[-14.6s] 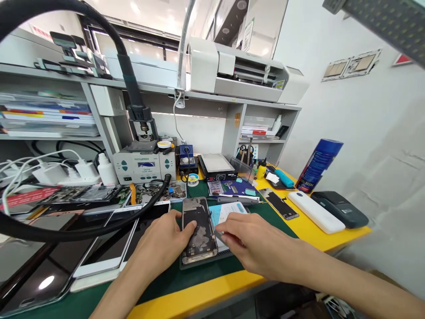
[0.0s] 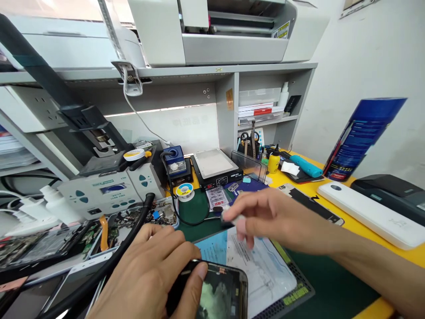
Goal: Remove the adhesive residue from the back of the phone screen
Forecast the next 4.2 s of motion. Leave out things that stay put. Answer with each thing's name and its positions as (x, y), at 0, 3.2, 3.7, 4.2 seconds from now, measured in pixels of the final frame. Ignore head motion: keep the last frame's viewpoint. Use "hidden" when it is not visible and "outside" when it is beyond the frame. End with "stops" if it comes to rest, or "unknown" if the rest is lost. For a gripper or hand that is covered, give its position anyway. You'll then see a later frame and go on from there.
phone screen with adhesive residue: hidden (210, 264) (210, 264) (206, 283)
small metal scraper blade: (229, 222) hidden hidden (214, 230)

